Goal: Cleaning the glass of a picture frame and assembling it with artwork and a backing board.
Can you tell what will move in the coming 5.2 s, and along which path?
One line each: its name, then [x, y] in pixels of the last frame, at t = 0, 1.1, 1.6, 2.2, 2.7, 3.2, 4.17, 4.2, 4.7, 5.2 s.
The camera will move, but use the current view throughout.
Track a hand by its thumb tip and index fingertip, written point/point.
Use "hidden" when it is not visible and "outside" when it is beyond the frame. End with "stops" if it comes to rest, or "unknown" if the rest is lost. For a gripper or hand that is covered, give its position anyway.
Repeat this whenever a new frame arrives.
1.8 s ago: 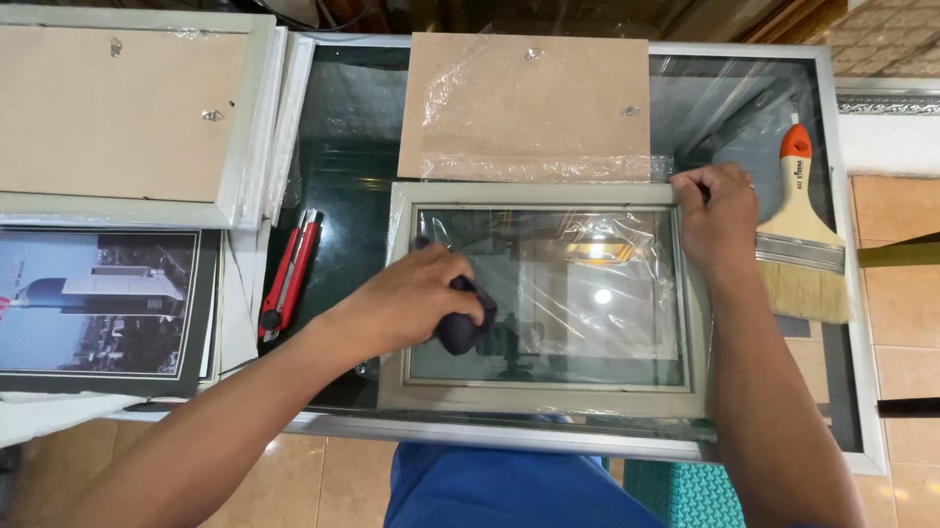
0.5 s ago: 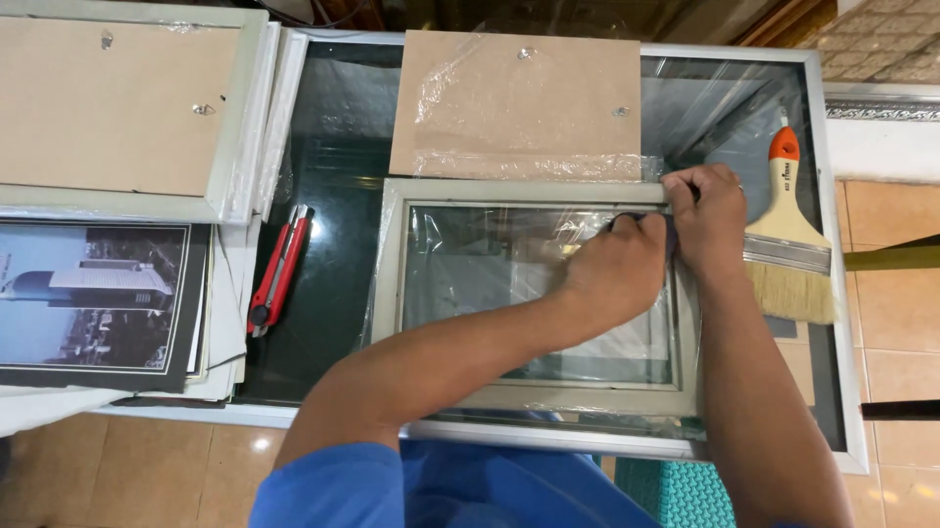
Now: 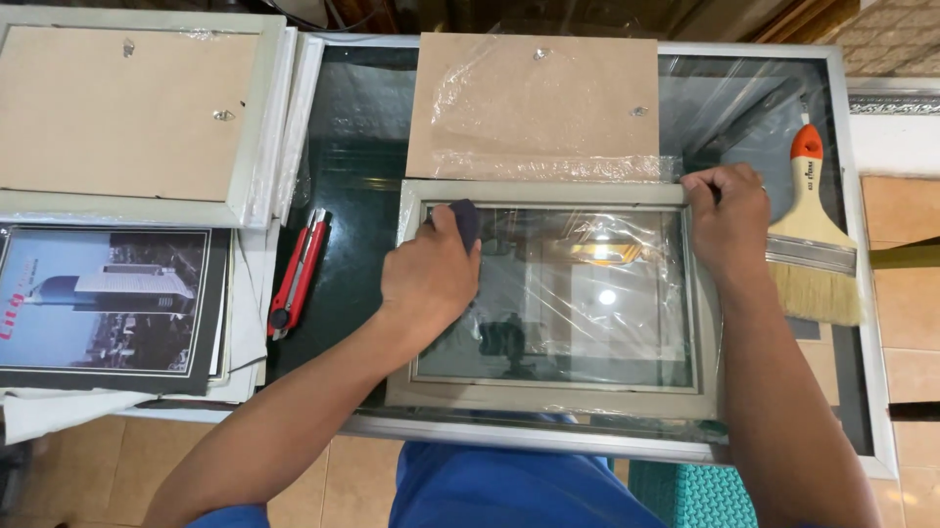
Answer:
dark navy cleaning cloth: [461, 224] [528, 215] [583, 233] [623, 220] [482, 229] [655, 227] [632, 217] [646, 219] [449, 233] [658, 231]
left hand: [472, 246]/[434, 223] [539, 240]/[509, 224] [578, 258]/[556, 236] [633, 242]/[617, 232] [491, 250]/[457, 241] [657, 244]/[642, 235] [643, 241]/[625, 224] [657, 240]/[640, 222] [459, 260]/[427, 248] [661, 256]/[648, 236]

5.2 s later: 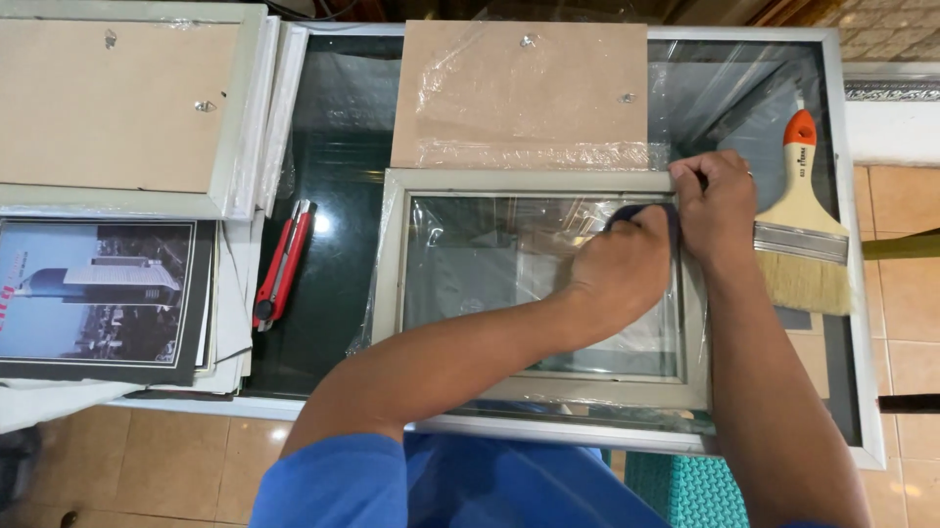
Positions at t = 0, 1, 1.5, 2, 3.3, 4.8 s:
dark navy cleaning cloth: [643, 220] [656, 240] [453, 199] [564, 220] [615, 272] [437, 274]
left hand: [647, 245]/[634, 225] [402, 160]/[400, 163] [412, 159]/[402, 165] stops
right hand: [676, 173]/[674, 174] [667, 253]/[685, 210] [455, 223]/[453, 192] [570, 248]/[578, 225] [613, 295]/[613, 258] [446, 295]/[419, 272]

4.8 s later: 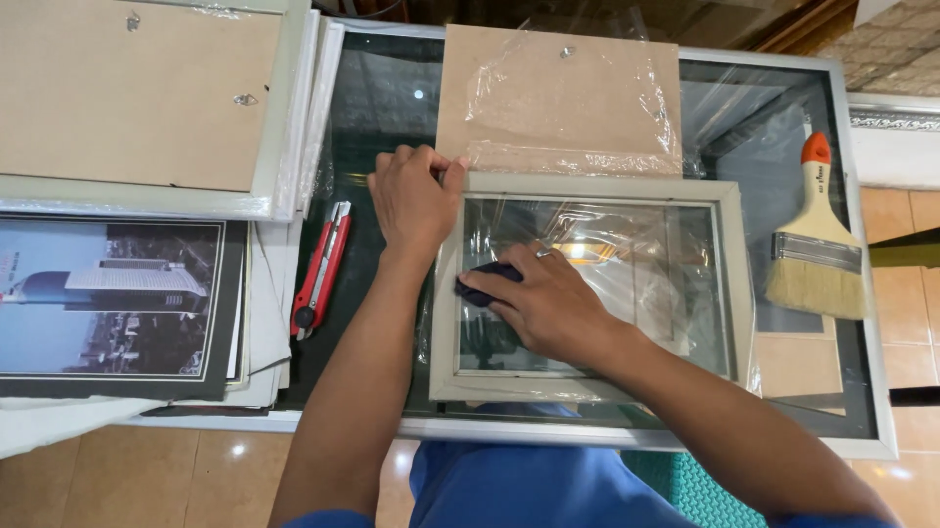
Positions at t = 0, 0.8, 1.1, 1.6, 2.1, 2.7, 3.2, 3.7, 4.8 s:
dark navy cleaning cloth: [486, 283] [473, 262] [629, 241] [480, 226] [694, 240] [471, 237] [686, 342] [476, 326] [553, 216]
right hand: [494, 304]/[467, 280] [460, 275]/[467, 258] [624, 256]/[624, 237] [481, 251]/[485, 227] [690, 253]/[698, 233] [480, 253]/[473, 240] [704, 356]/[677, 357] [490, 329]/[470, 332] [563, 234]/[559, 218]

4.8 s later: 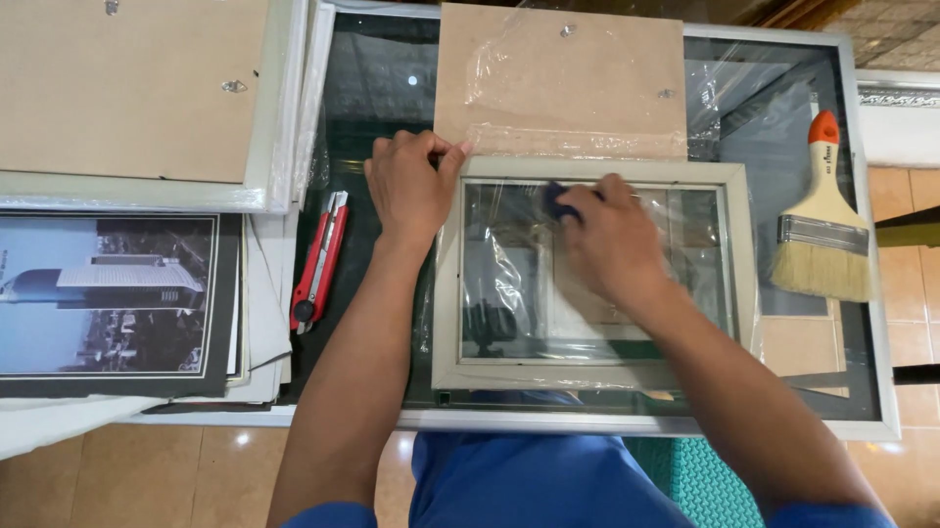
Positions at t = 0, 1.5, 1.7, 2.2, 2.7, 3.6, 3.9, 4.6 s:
dark navy cleaning cloth: [560, 202] [639, 216] [502, 210] [667, 214] [484, 196] [546, 219] [479, 227] [505, 252]
right hand: [569, 221]/[565, 204] [637, 235]/[642, 214] [504, 225]/[503, 205] [668, 230]/[671, 212] [489, 215]/[489, 198] [547, 247]/[555, 225] [486, 252]/[492, 233] [502, 281]/[507, 255]

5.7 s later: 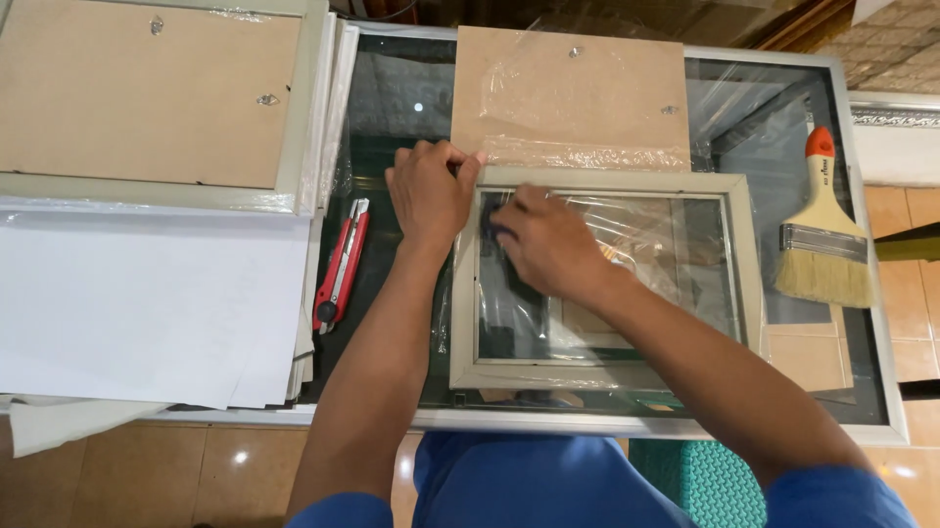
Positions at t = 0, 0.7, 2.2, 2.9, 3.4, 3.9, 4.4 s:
dark navy cleaning cloth: [502, 226] [646, 241] [634, 253] [640, 294] [645, 239] [641, 241] [621, 239]
left hand: [481, 161]/[465, 172] [647, 291]/[613, 217] [647, 279]/[638, 205] [696, 342]/[692, 239] [646, 300]/[633, 195] [647, 281]/[628, 192] [636, 271]/[617, 200]
right hand: [500, 239]/[498, 228] [660, 243]/[681, 220] [619, 294]/[624, 253] [685, 285]/[624, 285] [658, 253]/[664, 200] [664, 239]/[675, 223] [618, 261]/[638, 258]

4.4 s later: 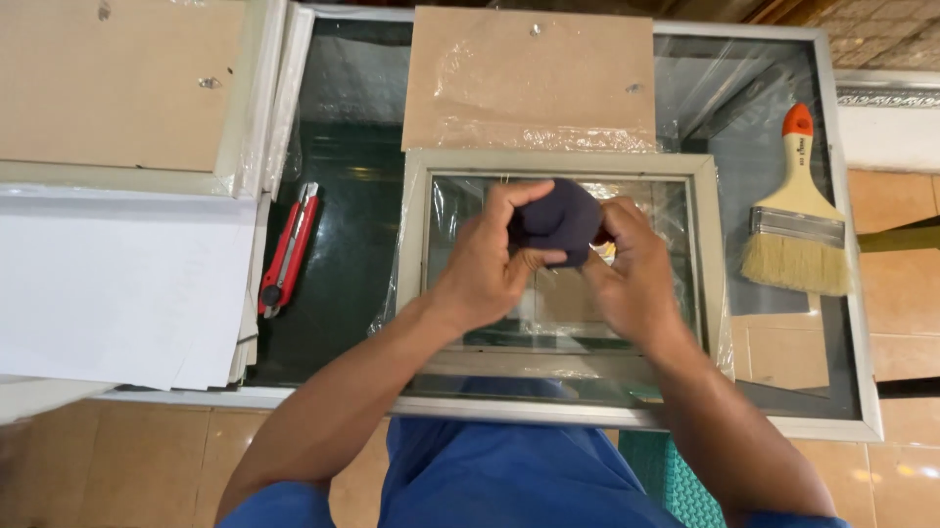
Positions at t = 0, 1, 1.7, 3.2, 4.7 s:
dark navy cleaning cloth: [558, 221] [691, 197] [518, 232] [671, 306] [530, 280]
left hand: [570, 254]/[550, 179] [677, 231]/[707, 182] [500, 255]/[517, 200] [631, 313]/[680, 276] [515, 270]/[549, 266]
right hand: [559, 245]/[578, 242] [714, 167]/[693, 142] [682, 176]/[676, 152] [687, 171]/[674, 153] [690, 169]/[676, 151]

